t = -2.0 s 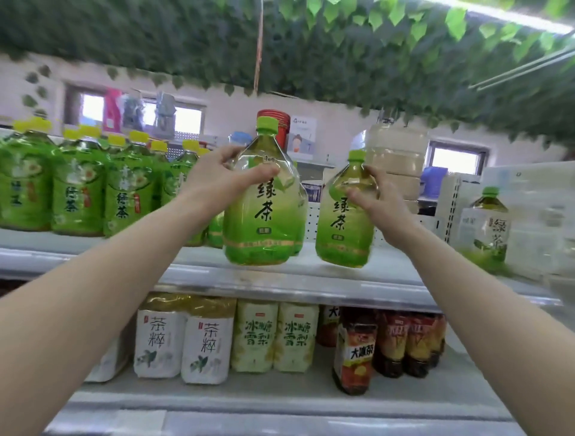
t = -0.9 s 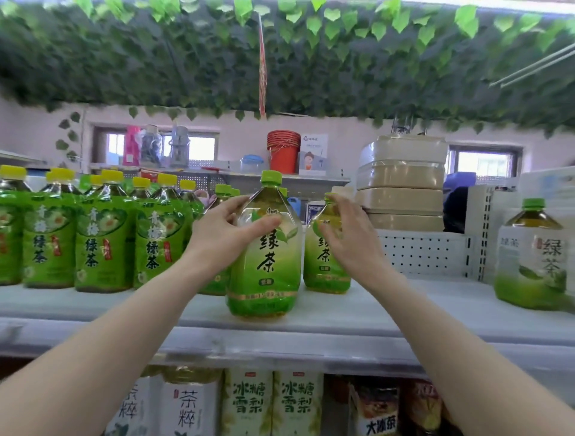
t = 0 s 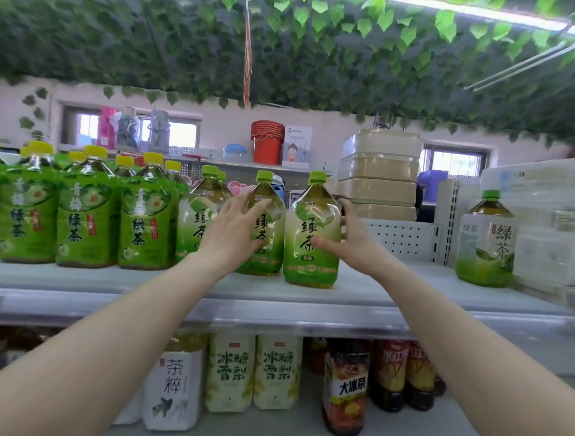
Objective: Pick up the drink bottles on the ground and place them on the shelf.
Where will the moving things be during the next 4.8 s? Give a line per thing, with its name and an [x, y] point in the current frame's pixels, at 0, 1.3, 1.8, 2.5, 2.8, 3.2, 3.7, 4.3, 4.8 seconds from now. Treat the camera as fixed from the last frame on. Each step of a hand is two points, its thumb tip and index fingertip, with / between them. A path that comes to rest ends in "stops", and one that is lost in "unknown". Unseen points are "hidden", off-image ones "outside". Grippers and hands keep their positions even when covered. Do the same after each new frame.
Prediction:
left hand: [266, 241]/[270, 195] [273, 254]/[272, 199] [250, 308]/[247, 264] outside outside outside outside outside outside
right hand: [308, 243]/[333, 200] [310, 254]/[312, 198] [311, 304]/[313, 249] outside outside outside outside outside outside

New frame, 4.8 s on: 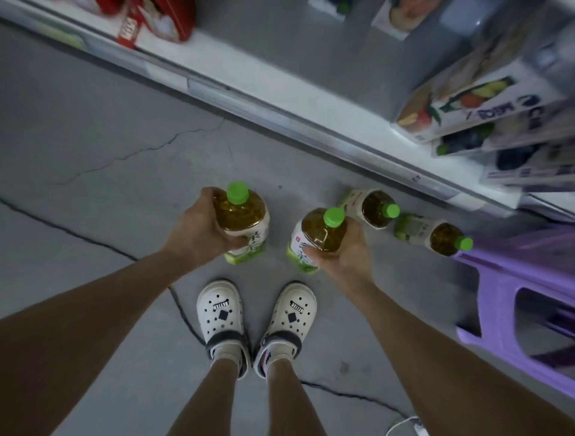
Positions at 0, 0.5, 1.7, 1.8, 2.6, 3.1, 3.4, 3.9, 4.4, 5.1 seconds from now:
right hand: [306, 251]/[337, 219] outside unknown

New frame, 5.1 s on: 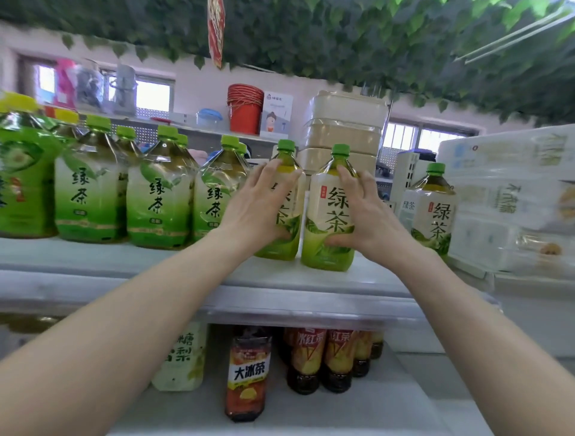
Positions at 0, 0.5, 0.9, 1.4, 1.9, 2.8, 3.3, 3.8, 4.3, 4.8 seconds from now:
left hand: [289, 233]/[295, 165] [292, 235]/[297, 169] [288, 231]/[285, 169] [237, 386]/[239, 319] outside outside outside outside outside outside
right hand: [325, 243]/[339, 165] [325, 238]/[338, 171] [344, 217]/[354, 171] [355, 369]/[362, 304] outside outside outside outside outside outside

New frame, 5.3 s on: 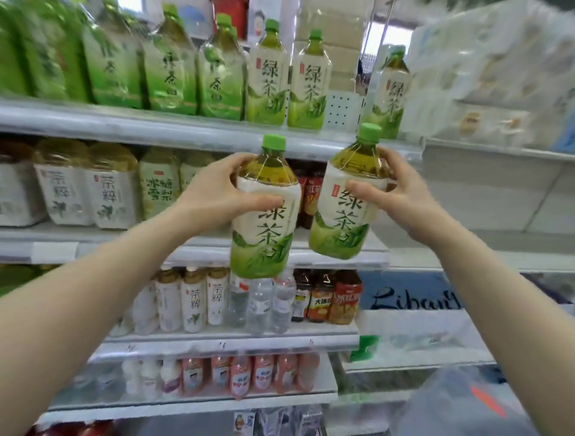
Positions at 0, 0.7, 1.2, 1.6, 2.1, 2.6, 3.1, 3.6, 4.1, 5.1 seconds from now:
green tea bottle with white label: [265, 214] [290, 82] [294, 67] [305, 69] [353, 83] [360, 90] [355, 90] [343, 92] stops
green tea bottle with white label: [349, 198] [362, 86] [353, 94] [350, 87] [346, 83] [342, 79] [342, 79] hidden hidden hidden
left hand: [282, 202]/[267, 161] [318, 47]/[285, 20] [317, 26]/[300, 17] [326, 35]/[310, 18] [343, 49]/[327, 34] [313, 98]/[319, 47] [306, 100]/[318, 49] [308, 102]/[317, 49] [315, 107]/[320, 50] [325, 116]/[326, 51]
right hand: [349, 185]/[363, 150] [360, 62]/[375, 40] [348, 95]/[374, 49] [341, 52]/[352, 29] [356, 77]/[366, 56] [353, 88]/[384, 37] [341, 91]/[370, 40] [333, 94]/[357, 49] [335, 94]/[357, 52] [373, 78]/[402, 55]

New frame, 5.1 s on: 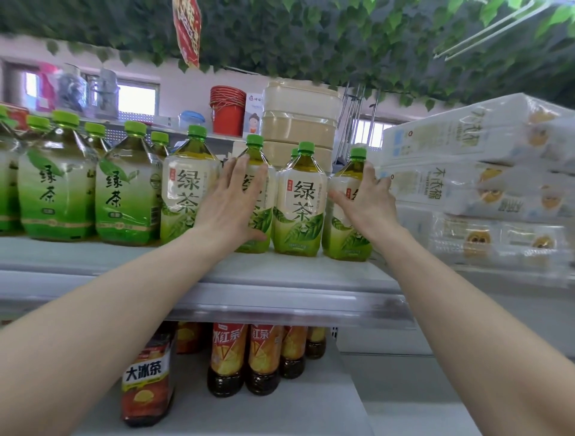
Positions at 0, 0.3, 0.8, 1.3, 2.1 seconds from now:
left hand: [269, 236]/[262, 160] [239, 228]/[231, 150] [208, 228]/[201, 153] [133, 229]/[127, 152] [85, 222]/[75, 143]
right hand: [332, 188]/[368, 161] [309, 186]/[338, 141] [254, 217]/[261, 157] [199, 216]/[198, 156] [138, 219]/[124, 145]

